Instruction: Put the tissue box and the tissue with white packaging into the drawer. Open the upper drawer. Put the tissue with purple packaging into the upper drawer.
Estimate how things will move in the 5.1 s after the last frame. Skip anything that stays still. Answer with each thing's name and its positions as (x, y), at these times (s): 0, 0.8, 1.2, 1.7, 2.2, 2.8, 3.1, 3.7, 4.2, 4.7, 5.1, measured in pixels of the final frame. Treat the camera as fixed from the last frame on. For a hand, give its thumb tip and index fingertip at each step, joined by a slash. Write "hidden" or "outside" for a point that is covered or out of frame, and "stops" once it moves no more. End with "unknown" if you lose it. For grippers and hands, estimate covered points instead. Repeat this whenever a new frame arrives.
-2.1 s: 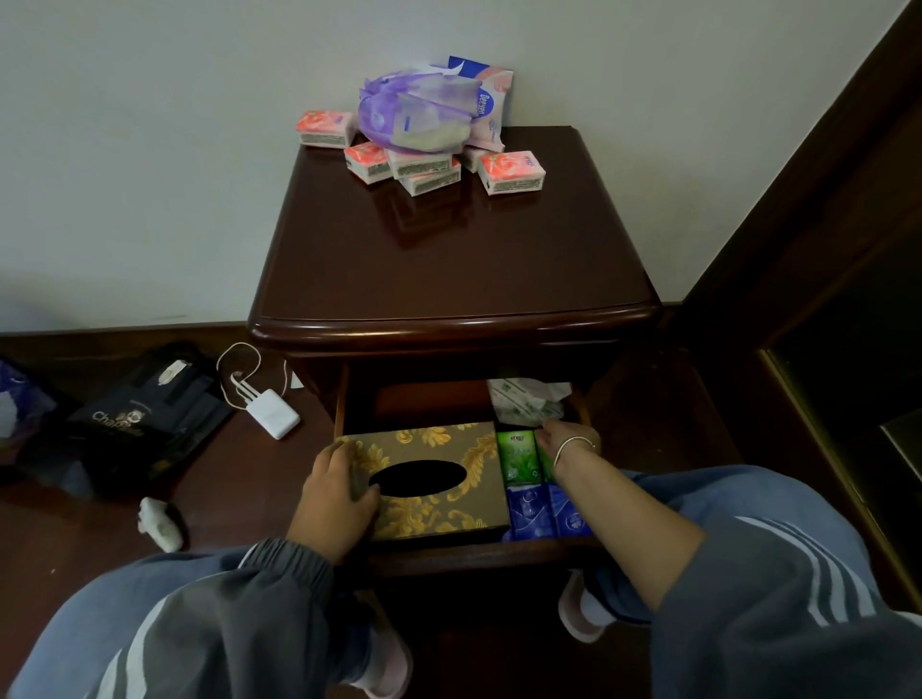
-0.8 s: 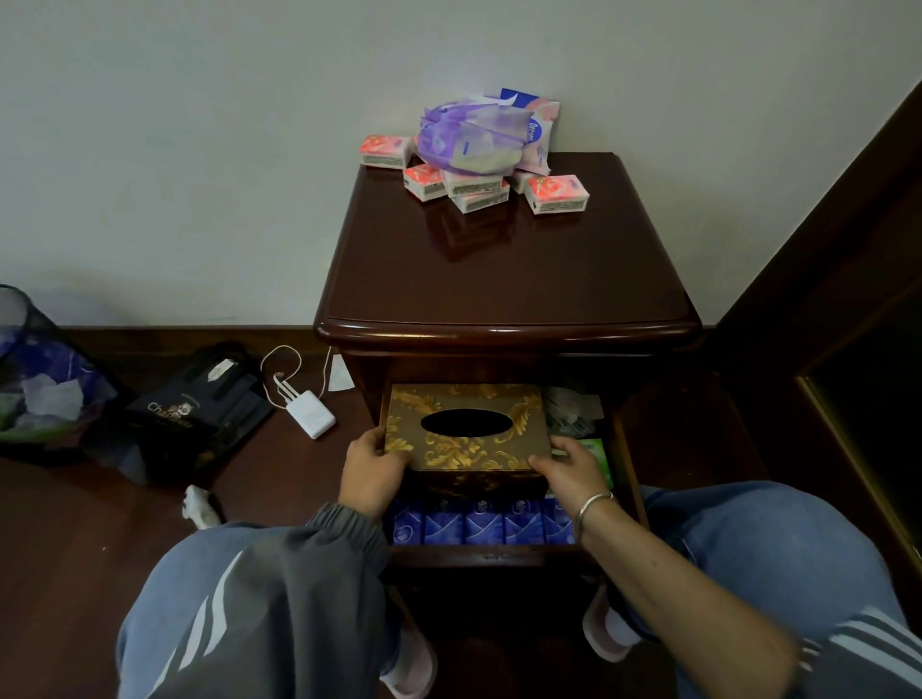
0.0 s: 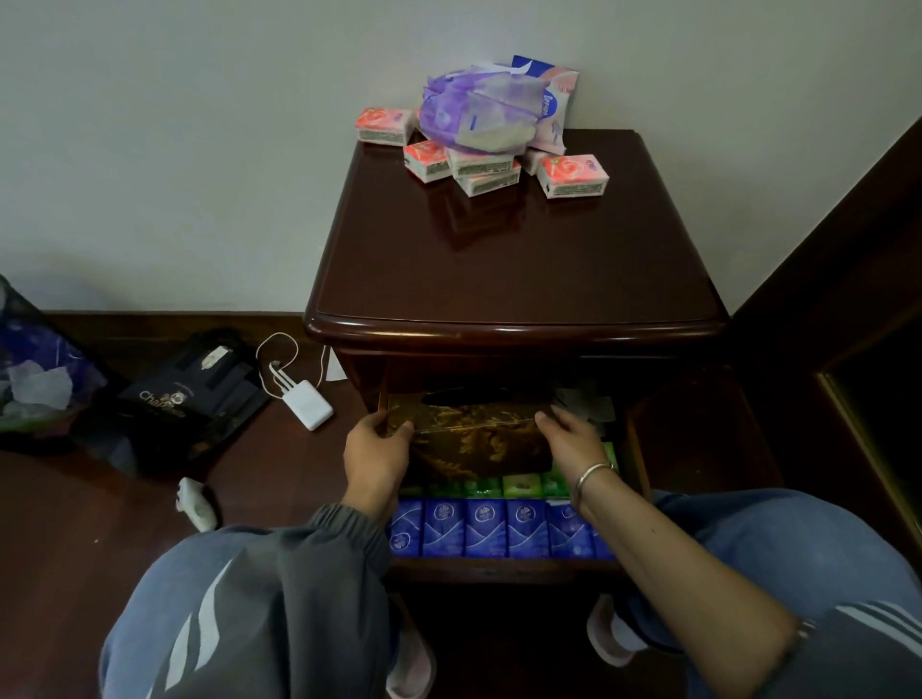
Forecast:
gold patterned tissue box: (470, 434) (464, 422) (466, 421) (462, 419) (458, 417) (463, 417) (463, 417) hidden hidden hidden hidden
upper wooden drawer: (516, 359) (516, 359) (516, 359) (516, 359) (516, 359) (516, 359) (511, 372) (521, 441) (513, 472) (522, 457) (522, 457)
left hand: (407, 419)/(387, 410) (397, 452)/(385, 413) (398, 461)/(387, 407) (391, 442)/(390, 400) (416, 460)/(414, 411) (380, 394)/(353, 349) (369, 398)/(347, 350) (422, 511)/(414, 474) (400, 489)/(382, 565) (378, 284)/(372, 274) (480, 167)/(453, 92)
right hand: (537, 413)/(542, 403) (526, 429)/(539, 390) (528, 436)/(539, 399) (524, 443)/(533, 403) (524, 460)/(520, 414) (650, 407)/(697, 383) (666, 411)/(689, 355) (625, 544)/(634, 484) (684, 531)/(674, 592) (651, 260)/(669, 234) (587, 250)/(609, 222)

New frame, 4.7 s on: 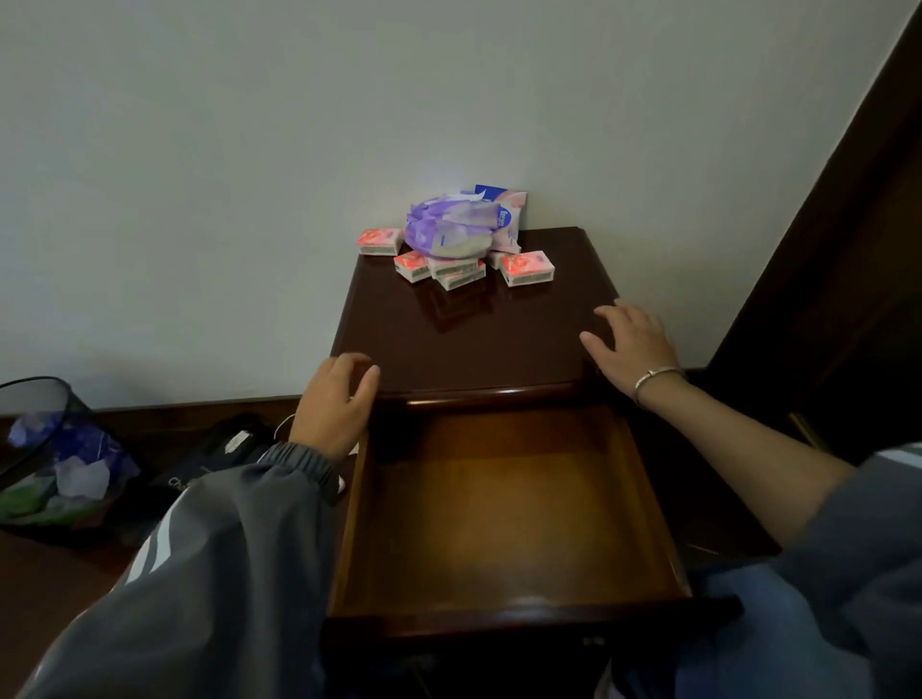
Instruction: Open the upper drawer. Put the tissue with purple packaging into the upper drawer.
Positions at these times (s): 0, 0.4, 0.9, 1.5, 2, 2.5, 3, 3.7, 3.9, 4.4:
large purple tissue pack: (452, 232) (452, 232) (459, 219) (379, 200) (397, 295) (397, 296) (386, 294) (221, 386) (217, 404) (414, 457)
small purple tissue pack: hidden hidden hidden (344, 221) (344, 322) (342, 326) (331, 329) (165, 413) (157, 434) (333, 502)
blue and pink wet wipes pack: (506, 216) (506, 216) (506, 216) (506, 216) (506, 216) (496, 216) (537, 249) (423, 528) (410, 533) (397, 493)
left hand: (374, 367)/(370, 360) (449, 273)/(426, 224) (486, 245)/(474, 210) (393, 249)/(377, 242) (414, 339)/(401, 329) (414, 346)/(402, 331) (408, 342)/(393, 349) (228, 435)/(211, 460) (224, 460)/(206, 475) (419, 538)/(413, 518)
right hand: (585, 331)/(600, 310) (542, 326)/(560, 302) (543, 325)/(558, 299) (546, 322)/(562, 308) (527, 258)/(532, 260) (486, 228)/(492, 234) (536, 254)/(550, 252) (418, 564)/(429, 532) (399, 555)/(413, 550) (432, 442)/(393, 478)

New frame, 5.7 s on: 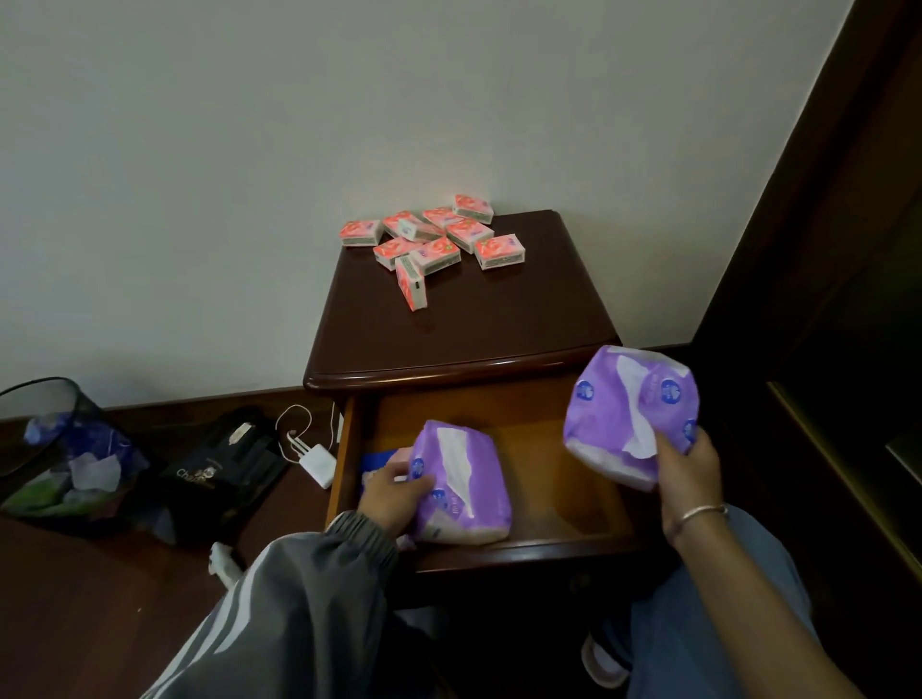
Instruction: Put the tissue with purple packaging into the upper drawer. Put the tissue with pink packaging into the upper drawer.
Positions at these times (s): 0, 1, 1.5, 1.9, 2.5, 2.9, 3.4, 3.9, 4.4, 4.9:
large purple tissue pack: (631, 414) (566, 481) stops
small purple tissue pack: (458, 483) (490, 447) (500, 406) (534, 399) stops
pink pocket tissue pack: (500, 251) (500, 251) (500, 251) (500, 251) (500, 251) (500, 251) (500, 251) (500, 251) (500, 251) (454, 253)
left hand: (433, 481)/(423, 474) (469, 476)/(472, 461) (482, 410)/(474, 405) (503, 419)/(496, 406) (522, 427)/(521, 430) (525, 435)/(525, 427) (452, 388)/(464, 374) (407, 259)/(413, 255) (423, 299)/(388, 268) (402, 278)/(393, 263)
right hand: (641, 424)/(657, 409) (585, 439)/(600, 425) (611, 486)/(616, 496) (612, 489)/(620, 503) (616, 492)/(627, 511) (616, 494)/(628, 508) (586, 409)/(587, 380) (480, 282)/(493, 255) (499, 258)/(521, 229) (444, 268)/(454, 238)

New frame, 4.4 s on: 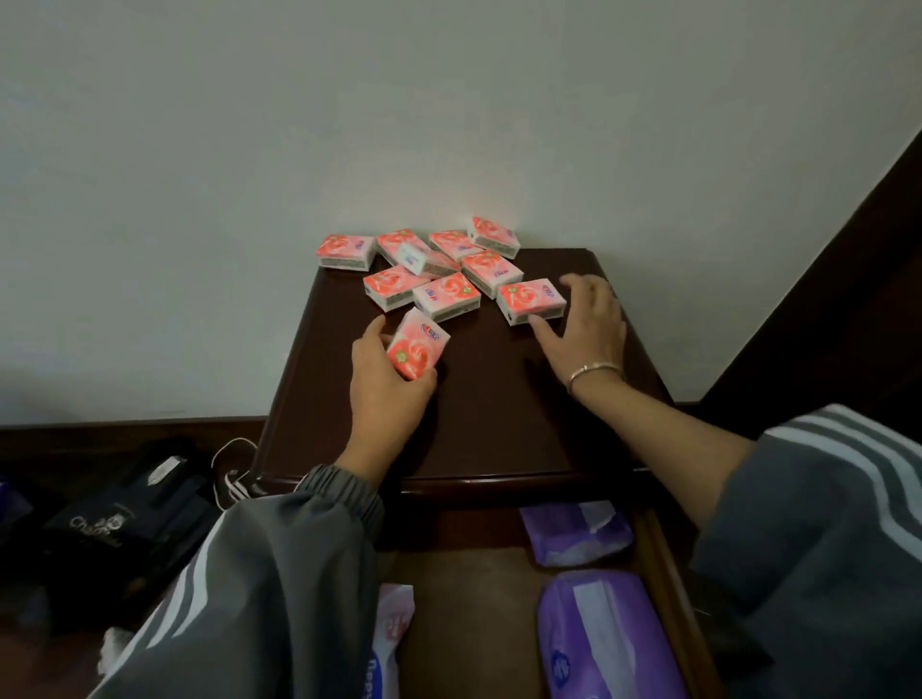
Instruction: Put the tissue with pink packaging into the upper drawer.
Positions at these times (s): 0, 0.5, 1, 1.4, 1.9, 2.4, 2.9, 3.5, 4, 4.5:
pink pocket tissue pack: (425, 259) (425, 259) (425, 259) (421, 273) (456, 315) (454, 307) (429, 351) (558, 624) (764, 692) (700, 690)
pink pocket tissue pack: (393, 285) (393, 285) (393, 285) (399, 303) (441, 362) (441, 362) (433, 385) (541, 684) outside outside
pink pocket tissue pack: (447, 295) (447, 295) (437, 293) (469, 321) (515, 363) stops
pink pocket tissue pack: (416, 344) (403, 333) (320, 315) (311, 312) (317, 317) (316, 315) (319, 315) (422, 581) (474, 628) hidden
pink pocket tissue pack: (530, 301) (484, 310) (351, 337) (344, 335) (346, 337) (347, 334) (347, 333) (382, 662) (511, 691) (510, 686)
left hand: (432, 365)/(386, 315) (408, 340)/(396, 313) (346, 327)/(323, 321) (339, 325)/(310, 320) (346, 326)/(318, 324) (346, 323)/(316, 320) (347, 322)/(319, 320) (411, 639)/(409, 581) (522, 670)/(457, 587) (518, 653)/(477, 598)
right hand: (536, 316)/(568, 279) (473, 334)/(489, 290) (400, 302)/(410, 229) (391, 328)/(396, 284) (458, 314)/(475, 257) (423, 306)/(459, 287) (390, 368)/(449, 325) (508, 659)/(531, 556) (705, 691)/(729, 622) (653, 675)/(665, 623)

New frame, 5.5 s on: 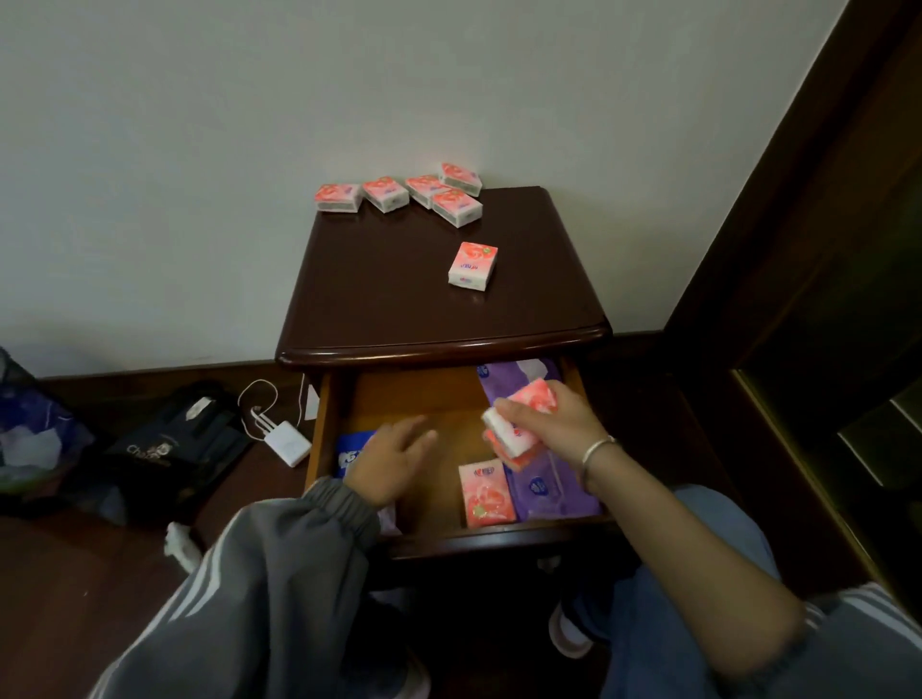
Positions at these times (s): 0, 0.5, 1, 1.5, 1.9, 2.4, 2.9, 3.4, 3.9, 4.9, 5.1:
pink pocket tissue pack: (339, 197) (339, 197) (339, 197) (339, 197) (339, 197) (339, 197) (335, 201) (328, 216) (338, 230) (349, 296) (345, 298)
pink pocket tissue pack: (385, 193) (385, 193) (385, 193) (385, 193) (385, 193) (385, 193) (394, 215) (391, 232) (402, 249) (403, 295) (403, 295)
pink pocket tissue pack: (520, 414) (419, 477) (436, 498) stops
pink pocket tissue pack: (426, 189) (426, 189) (426, 189) (426, 189) (426, 189) (426, 189) (426, 189) (420, 186) (439, 232) (454, 275) (454, 275)
pink pocket tissue pack: (460, 179) (460, 179) (460, 179) (460, 179) (460, 179) (460, 179) (460, 179) (449, 166) (458, 209) (478, 241) (478, 241)
pink pocket tissue pack: (457, 206) (457, 206) (457, 206) (457, 206) (457, 206) (457, 206) (457, 206) (465, 228) (477, 240) (512, 276) (512, 276)
pink pocket tissue pack: (511, 445) (432, 506) hidden hidden hidden hidden hidden hidden hidden hidden hidden
pink pocket tissue pack: (473, 265) (473, 265) (473, 265) (473, 265) (473, 265) (512, 244) (521, 238) hidden hidden (452, 266) (414, 273)
left hand: (431, 431)/(423, 412) (343, 452)/(332, 442) (417, 451)/(420, 419) (447, 457)/(446, 436) (345, 294)/(343, 269) (402, 203)/(378, 177) (397, 214)/(383, 203) (395, 235)/(382, 222) (406, 252)/(394, 238) (369, 286)/(328, 280) (356, 297)/(310, 297)
right hand: (494, 405)/(513, 398) (387, 495)/(413, 451) (467, 456)/(479, 446) (478, 440)/(472, 424) (432, 290)/(453, 234) (489, 250)/(511, 210) (498, 244)/(513, 204) (412, 197)/(430, 180) (440, 249)/(437, 220) (433, 293)/(427, 229) (398, 311)/(396, 234)

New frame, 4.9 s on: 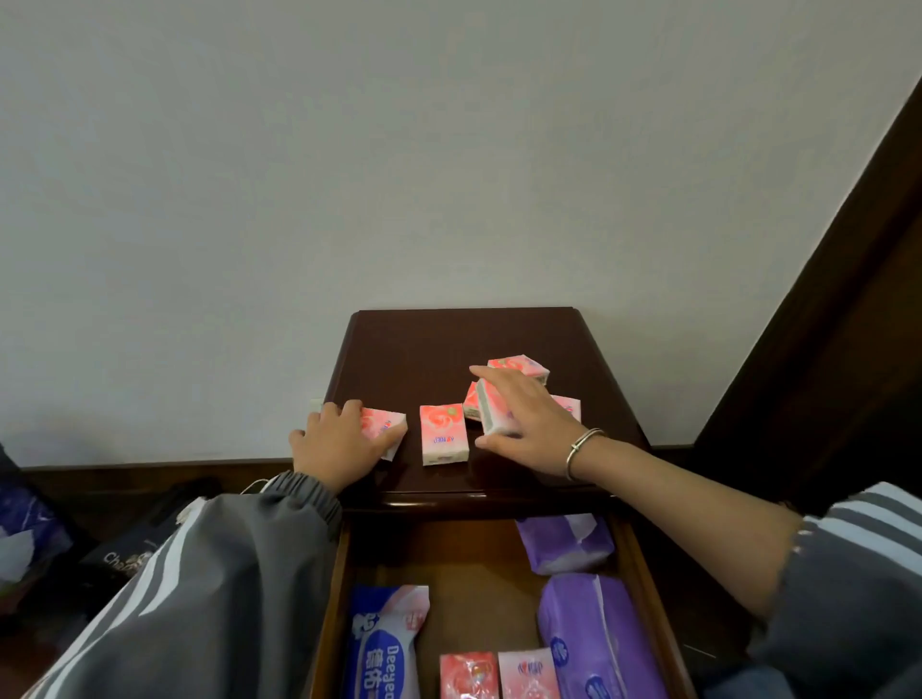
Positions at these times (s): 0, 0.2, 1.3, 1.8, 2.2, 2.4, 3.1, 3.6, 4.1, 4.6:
pink pocket tissue pack: (380, 429) (377, 434) (461, 596) (481, 618) (462, 615) (463, 615) (468, 621) (468, 621) (468, 621) hidden
pink pocket tissue pack: (444, 432) (444, 432) (550, 586) (528, 572) (492, 604) (509, 608) (509, 608) (509, 608) (509, 608) hidden
pink pocket tissue pack: (474, 401) (474, 401) (474, 401) (474, 401) (474, 401) (474, 401) (474, 401) (486, 414) (454, 597) (464, 597)
pink pocket tissue pack: (496, 408) (451, 410) (585, 588) (557, 570) (511, 592) (516, 584) (623, 446) (605, 433) (566, 568) (521, 597)
left hand: (403, 419)/(357, 406) (388, 433)/(337, 427) (469, 572)/(450, 535) (471, 615)/(491, 563) (448, 614)/(462, 570) (450, 614)/(463, 570) (486, 486)/(491, 448) (490, 431)/(473, 386) (489, 597)/(453, 536) (457, 595)/(441, 546)
right hand: (475, 439)/(471, 368) (435, 454)/(436, 367) (540, 629)/(565, 559) (519, 609)/(549, 547) (491, 647)/(506, 566) (495, 640)/(505, 562) (578, 465)/(615, 418) (567, 443)/(608, 403) (538, 610)/(549, 503) (507, 602)/(510, 535)

